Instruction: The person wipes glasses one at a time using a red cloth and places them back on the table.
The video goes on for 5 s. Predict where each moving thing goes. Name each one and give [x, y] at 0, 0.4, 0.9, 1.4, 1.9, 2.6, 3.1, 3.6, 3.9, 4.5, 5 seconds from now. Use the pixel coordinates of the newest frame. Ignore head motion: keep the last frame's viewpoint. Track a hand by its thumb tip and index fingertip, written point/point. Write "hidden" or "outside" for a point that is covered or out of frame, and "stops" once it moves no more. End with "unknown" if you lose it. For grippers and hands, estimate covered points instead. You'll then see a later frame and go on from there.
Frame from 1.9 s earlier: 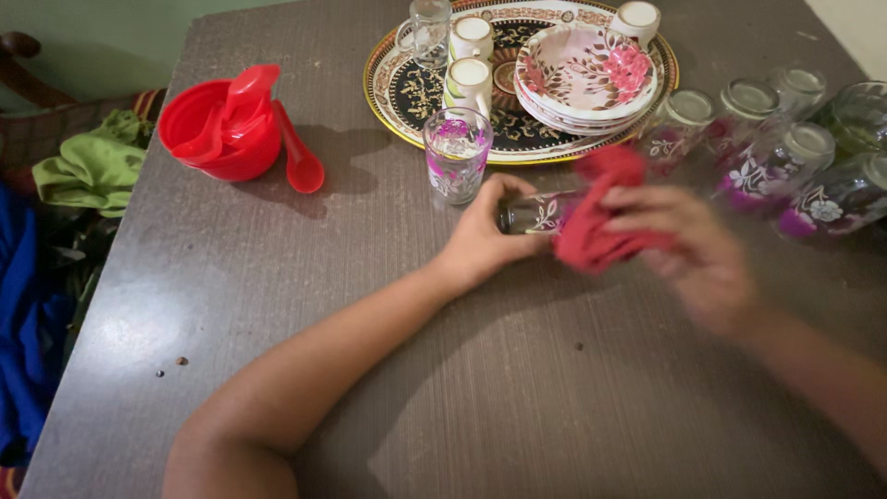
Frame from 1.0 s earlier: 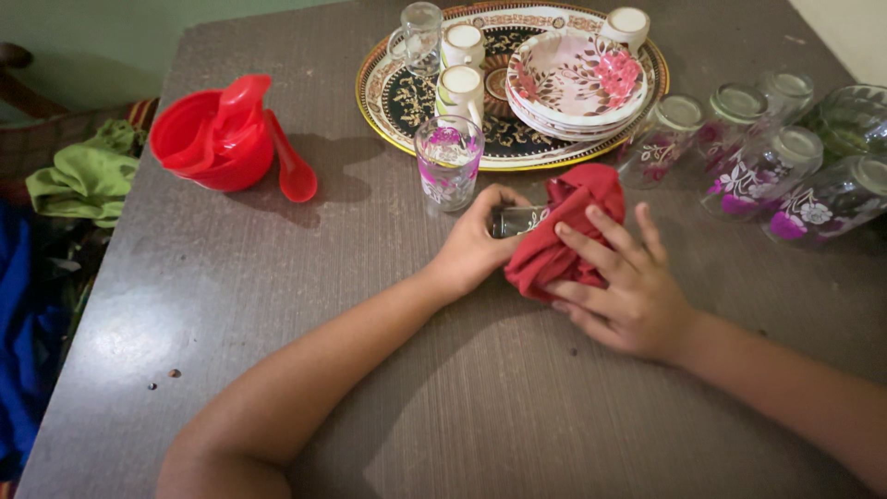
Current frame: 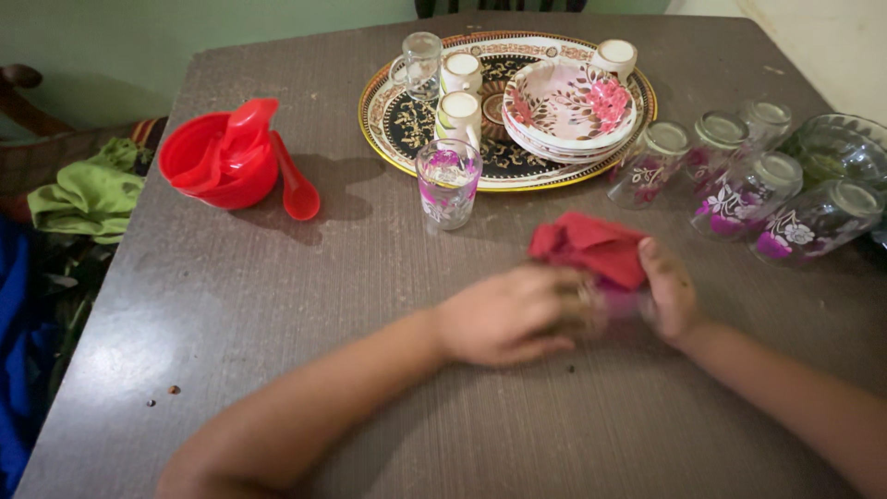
clear glass with purple flower print: [604, 305] [607, 280] [572, 255] [563, 281] [558, 249] [545, 253] [520, 228] [528, 234] [547, 237] [530, 225] [530, 231]
red cloth: [593, 247] [585, 226] [614, 243] [601, 250] [556, 302] [594, 236] [544, 272] [580, 225] [571, 261] [569, 279] [568, 284]
left hand: [566, 351]/[591, 313] [559, 319]/[601, 300] [556, 303]/[551, 255] [559, 324]/[581, 238] [565, 317]/[566, 250] [544, 257]/[516, 220] [535, 254]/[502, 197] [537, 256]/[501, 203] [539, 261]/[508, 208] [541, 250]/[493, 200] [538, 256]/[500, 199]
right hand: [648, 243]/[603, 247] [672, 236]/[611, 227] [622, 238]/[622, 209] [617, 284]/[612, 255] [597, 332]/[573, 325] [610, 256]/[604, 226] [567, 311]/[561, 273] [586, 282]/[604, 227] [585, 273]/[599, 204] [582, 286]/[588, 221] [577, 303]/[581, 224]

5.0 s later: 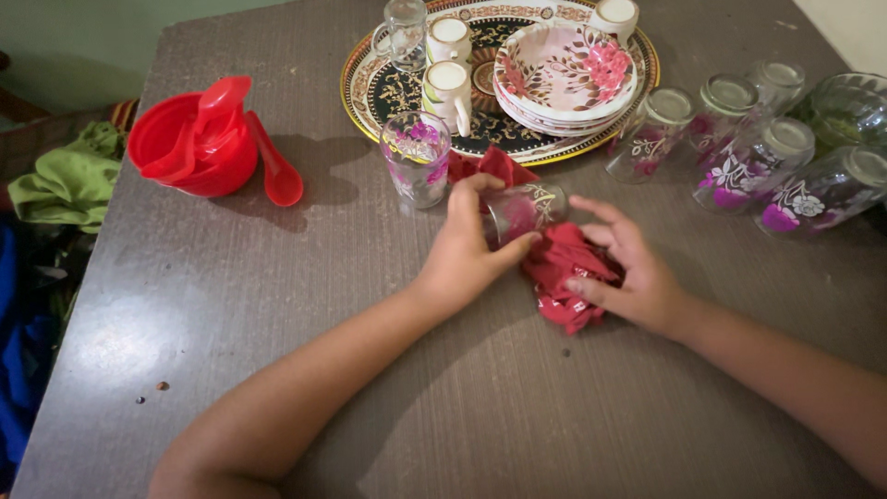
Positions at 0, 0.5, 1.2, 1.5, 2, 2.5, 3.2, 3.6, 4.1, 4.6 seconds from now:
clear glass with purple flower print: [524, 213] [529, 225] [561, 252] [554, 251] [554, 250] [553, 258] [572, 253] [556, 259] [540, 259] [552, 262]
red cloth: [564, 269] [583, 254] [621, 254] [586, 196] [548, 203] [554, 214] [588, 250] [597, 243] [582, 258] [584, 263]
left hand: [533, 241]/[490, 180] [530, 252]/[512, 188] [541, 289]/[547, 224] [544, 288]/[530, 210] [545, 282]/[534, 217] [537, 284]/[545, 237] [546, 304]/[578, 278] [554, 297]/[555, 226] [522, 221]/[537, 222] [560, 291]/[553, 229]
right hand: [575, 288]/[578, 204] [606, 337]/[621, 210] [677, 207]/[659, 201] [632, 238]/[666, 149] [573, 269]/[572, 219] [569, 279]/[567, 217] [599, 281]/[586, 211] [580, 296]/[593, 202] [576, 298]/[598, 217] [571, 309]/[579, 234]

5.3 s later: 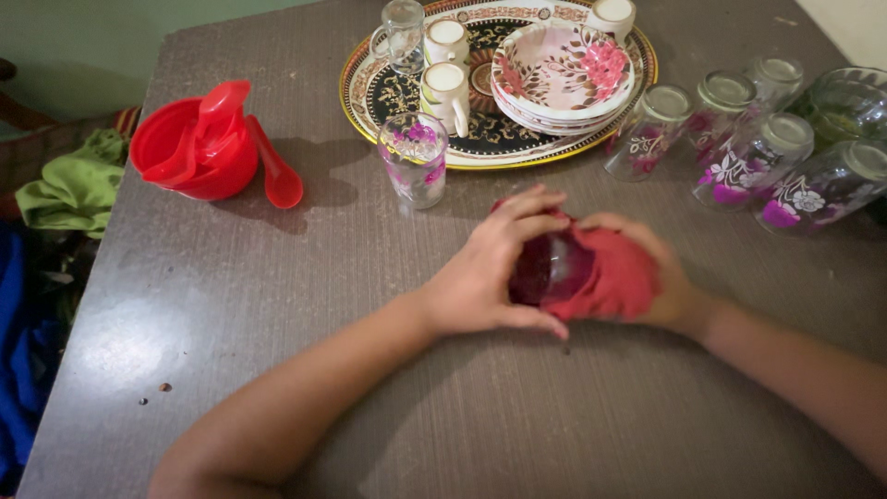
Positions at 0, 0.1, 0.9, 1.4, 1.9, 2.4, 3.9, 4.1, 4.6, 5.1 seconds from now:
clear glass with purple flower print: [557, 269] [561, 264] [551, 272] [551, 240] [568, 217] [583, 263] [560, 238] [562, 246] [567, 266] [584, 202]
red cloth: [603, 273] [610, 266] [593, 274] [576, 258] [556, 243] [544, 243] [549, 218] [550, 244] [531, 220] [510, 229]
left hand: [561, 337]/[564, 221] [556, 330]/[561, 210] [543, 325]/[554, 206] [535, 276]/[538, 251] [515, 255]/[515, 226] [510, 266]/[536, 217] [538, 273]/[514, 180] [550, 305]/[582, 290] [533, 266]/[535, 194] [537, 250]/[508, 168]
right hand: [597, 315]/[589, 226] [596, 312]/[596, 214] [575, 324]/[557, 230] [564, 306]/[578, 213] [593, 288]/[589, 216] [587, 309]/[593, 225] [587, 277]/[617, 202] [603, 256]/[586, 212] [573, 301]/[585, 242] [592, 245]/[625, 186]

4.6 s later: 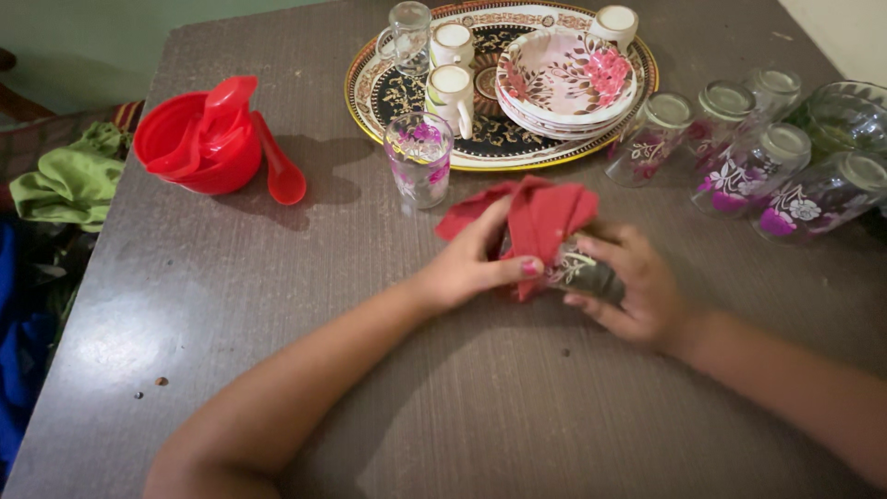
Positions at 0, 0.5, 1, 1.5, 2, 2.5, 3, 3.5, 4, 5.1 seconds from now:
clear glass with purple flower print: [568, 268] [586, 205] [572, 266] [604, 229] [620, 208] [587, 245] [554, 275] [567, 214] [577, 219] [546, 273]
red cloth: [534, 222] [514, 230] [519, 259] [557, 235] [578, 202] [548, 268] [526, 266] [503, 298] [512, 279] [514, 265]
left hand: [536, 267]/[538, 197] [539, 252]/[512, 170] [541, 253]/[552, 208] [551, 278]/[536, 193] [527, 264]/[513, 237] [550, 304]/[537, 273] [538, 288]/[547, 235] [475, 178]/[525, 185] [497, 214]/[483, 182] [484, 200]/[562, 202]
right hand: [573, 303]/[586, 244] [593, 248]/[626, 190] [574, 296]/[579, 240] [626, 253]/[631, 199] [626, 232]/[648, 185] [587, 268]/[585, 215] [562, 313]/[554, 290] [579, 258]/[611, 211] [580, 274]/[620, 216] [567, 315]/[585, 280]

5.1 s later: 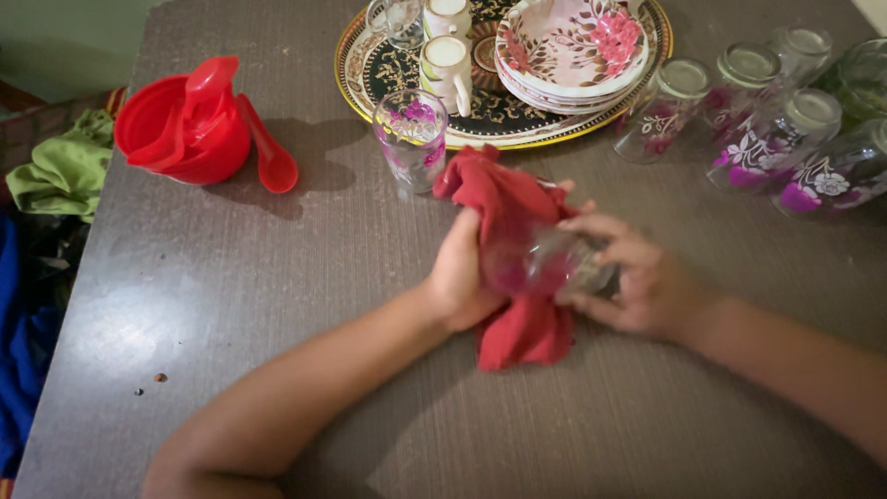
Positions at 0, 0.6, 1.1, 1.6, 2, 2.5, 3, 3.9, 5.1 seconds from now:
clear glass with purple flower print: [549, 262] [561, 216] [516, 267] [544, 214] [553, 204] [588, 226] [586, 238] [555, 269] [584, 198]
left hand: [479, 187]/[565, 186] [473, 178]/[545, 185] [455, 171]/[535, 178] [452, 180]/[519, 174] [469, 191]/[526, 185] [521, 233]/[553, 238] [518, 216]/[551, 202] [501, 197]/[549, 191] [500, 205]/[546, 210]
right hand: [572, 306]/[590, 270] [577, 257]/[593, 183] [556, 292]/[541, 234] [563, 251]/[566, 179] [558, 256]/[573, 196] [565, 281]/[579, 196] [570, 283]/[612, 202] [561, 297]/[575, 244] [630, 192]/[599, 183]

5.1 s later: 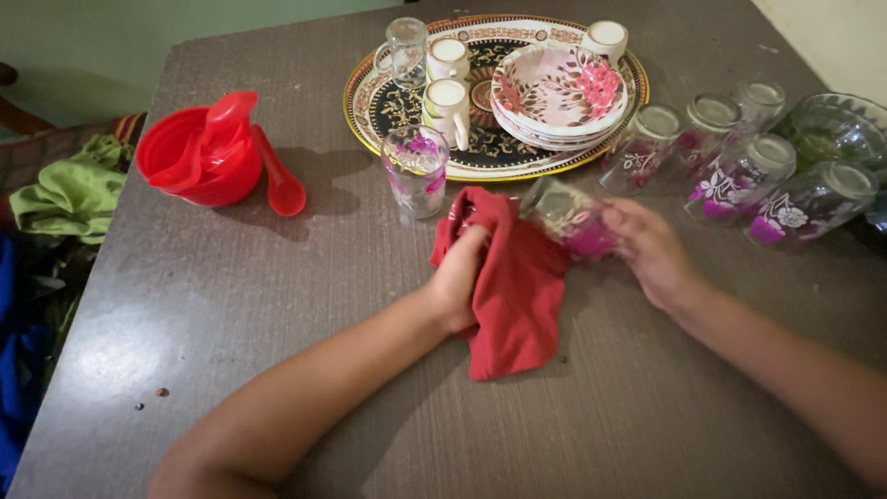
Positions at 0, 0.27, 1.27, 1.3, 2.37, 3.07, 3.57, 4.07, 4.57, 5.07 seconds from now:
clear glass with purple flower print: [571, 219] [554, 241] [534, 289] [532, 295] [553, 236] [559, 232] [545, 328] [559, 251] [543, 267] [534, 286]
left hand: [494, 225]/[537, 230] [496, 218]/[531, 218] [500, 215]/[552, 215] [498, 214]/[551, 214] [484, 209]/[545, 227] [491, 211]/[541, 225] [513, 221]/[568, 239] [488, 209]/[540, 220] [484, 207]/[538, 218] [475, 211]/[535, 230]
right hand: [613, 214]/[584, 206] [574, 300]/[580, 221] [554, 311]/[547, 254] [555, 315]/[543, 265] [555, 276]/[572, 204] [556, 272]/[573, 206] [566, 354]/[547, 290] [565, 289]/[574, 221] [552, 302]/[554, 230] [544, 322]/[551, 270]

